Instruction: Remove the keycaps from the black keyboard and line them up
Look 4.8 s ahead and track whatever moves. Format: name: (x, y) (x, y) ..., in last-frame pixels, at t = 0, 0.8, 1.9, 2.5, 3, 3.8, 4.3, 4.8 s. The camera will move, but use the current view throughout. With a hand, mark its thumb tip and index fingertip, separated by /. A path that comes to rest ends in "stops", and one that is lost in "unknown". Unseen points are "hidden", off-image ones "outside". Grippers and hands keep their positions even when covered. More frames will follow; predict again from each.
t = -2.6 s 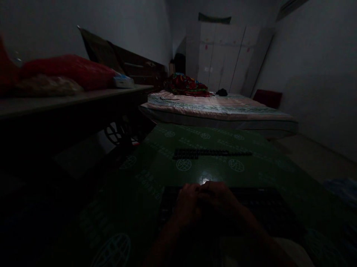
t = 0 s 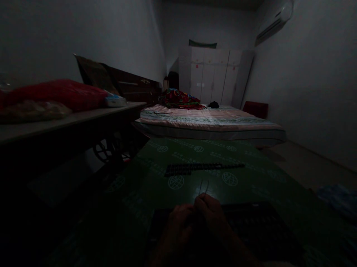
wire keycap puller: (201, 196) (204, 199) (196, 212) hidden hidden hidden hidden hidden
black keycap: hidden hidden (190, 212) (189, 211) (198, 177) (196, 174) stops
left hand: (195, 223)/(201, 218) (194, 219)/(196, 213) (188, 215)/(188, 210) (187, 215)/(186, 210) (165, 200)/(164, 199) (159, 201)/(157, 200) stops
right hand: (196, 200)/(197, 209) (199, 200)/(196, 207) (193, 220)/(188, 216) (192, 220)/(187, 216) (199, 179)/(197, 177) (197, 176)/(195, 174) stops

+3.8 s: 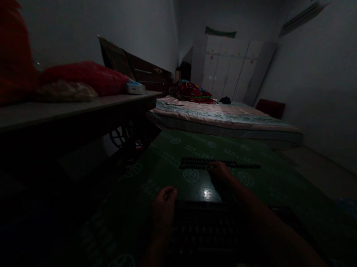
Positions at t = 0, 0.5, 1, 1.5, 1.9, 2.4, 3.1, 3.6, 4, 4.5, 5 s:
wire keycap puller: hidden hidden hidden hidden (246, 175) (232, 200) (225, 203) (223, 204) (223, 203) (222, 200) (223, 197)
left hand: (177, 190)/(174, 189) (177, 190)/(175, 189) (178, 190)/(175, 190) (177, 190)/(175, 190) (180, 189)/(179, 188) (207, 208)/(206, 205) (221, 221)/(228, 215) (220, 217)/(224, 210) (219, 217)/(224, 208) (220, 217)/(223, 206) unknown
right hand: (210, 170)/(208, 168) (210, 170)/(208, 168) (210, 170)/(208, 166) (212, 164)/(211, 167) (246, 167)/(236, 175) (233, 200)/(230, 198) (225, 211)/(221, 212) (224, 211)/(218, 212) (223, 212)/(215, 211) (220, 209)/(216, 209) (218, 206)/(218, 207)

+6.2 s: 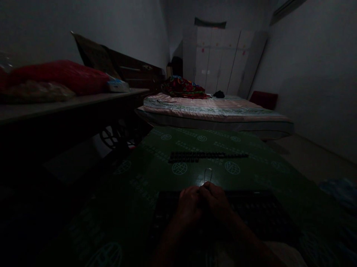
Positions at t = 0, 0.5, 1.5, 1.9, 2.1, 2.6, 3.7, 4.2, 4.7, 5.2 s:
wire keycap puller: (207, 183) (208, 182) (208, 182) (210, 181) (210, 180) (211, 185) (207, 193) hidden hidden hidden
black keycap: hidden hidden hidden hidden hidden (199, 191) (202, 192) (200, 184) (204, 163) (202, 162)
left hand: (200, 207)/(206, 194) (197, 211)/(205, 195) (200, 209)/(206, 197) (200, 208)/(207, 200) (200, 206)/(206, 200) (197, 197)/(202, 194) (200, 195)/(196, 192) (192, 188)/(191, 190) (181, 185)/(181, 186) (183, 186)/(183, 187)
right hand: (201, 189)/(201, 196) (201, 187)/(201, 193) (203, 184)/(205, 192) (204, 183)/(205, 191) (204, 183)/(205, 191) (205, 186)/(202, 189) (201, 199)/(197, 193) (202, 188)/(200, 184) (205, 166)/(204, 164) (204, 164)/(203, 161)

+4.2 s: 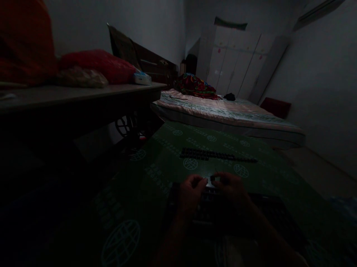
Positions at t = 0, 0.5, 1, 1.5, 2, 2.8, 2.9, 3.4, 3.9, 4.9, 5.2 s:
wire keycap puller: hidden hidden hidden hidden hidden (234, 162) (238, 166) (227, 188) (229, 188) (223, 190) (225, 190)
black keycap: (213, 179) (213, 161) (211, 160) (210, 159) (210, 159) (213, 158) stops
left hand: (206, 181)/(204, 183) (195, 177)/(195, 178) (197, 178)/(196, 179) (197, 179)/(196, 180) (198, 179)/(197, 181) (202, 180)/(201, 181) (206, 183)/(206, 184) (216, 202)/(220, 198) (217, 204)/(220, 201) (215, 207)/(221, 198) (215, 207)/(220, 196)
right hand: (214, 182)/(212, 179) (214, 164)/(213, 161) (213, 162)/(211, 159) (212, 161)/(211, 158) (212, 161)/(211, 158) (234, 151)/(226, 158) (239, 158)/(229, 165) (228, 188)/(224, 187) (227, 195)/(226, 195) (223, 198)/(220, 198) (222, 198)/(218, 199)

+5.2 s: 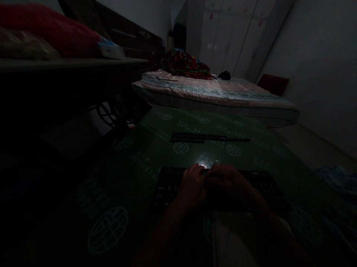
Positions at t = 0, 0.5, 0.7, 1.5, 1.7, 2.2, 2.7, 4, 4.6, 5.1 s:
wire keycap puller: (212, 171) (212, 168) (211, 166) (213, 161) (216, 161) (218, 158) (217, 163) (205, 171) hidden hidden
black keycap: hidden hidden hidden hidden hidden hidden (205, 169) (199, 170) (208, 143) (206, 143)
left hand: (203, 189)/(209, 177) (204, 189)/(209, 176) (202, 186)/(209, 175) (204, 184)/(209, 177) (205, 182)/(210, 177) (205, 178)/(210, 177) (202, 174)/(206, 171) (200, 173)/(195, 174) (188, 163)/(188, 167) (191, 166)/(191, 169)
right hand: (209, 180)/(206, 181) (206, 179)/(205, 179) (206, 173)/(205, 176) (208, 166)/(207, 172) (209, 164)/(210, 170) (212, 161)/(210, 168) (211, 164)/(208, 166) (200, 176)/(197, 173) (209, 145)/(207, 145) (207, 144)/(204, 142)

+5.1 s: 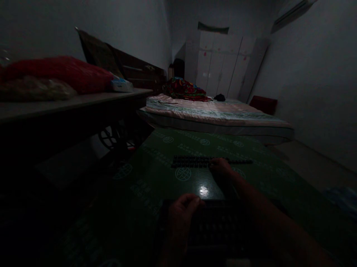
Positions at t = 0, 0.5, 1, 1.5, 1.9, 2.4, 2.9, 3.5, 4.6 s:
wire keycap puller: hidden hidden hidden hidden hidden (242, 183) (233, 195) (230, 199) (223, 195)
left hand: (200, 199)/(200, 202) (200, 200)/(201, 204) (201, 201)/(201, 204) (201, 201)/(202, 204) (201, 201)/(201, 204) (209, 204)/(207, 205) (217, 217)/(218, 211) (217, 218)/(221, 215) (218, 222)/(224, 207)
right hand: (212, 167)/(209, 165) (211, 166)/(209, 165) (211, 167)/(208, 164) (211, 167)/(208, 165) (218, 155)/(217, 162) (241, 176)/(232, 185) (229, 204)/(226, 209) (228, 209)/(226, 212) (218, 205)/(217, 209)

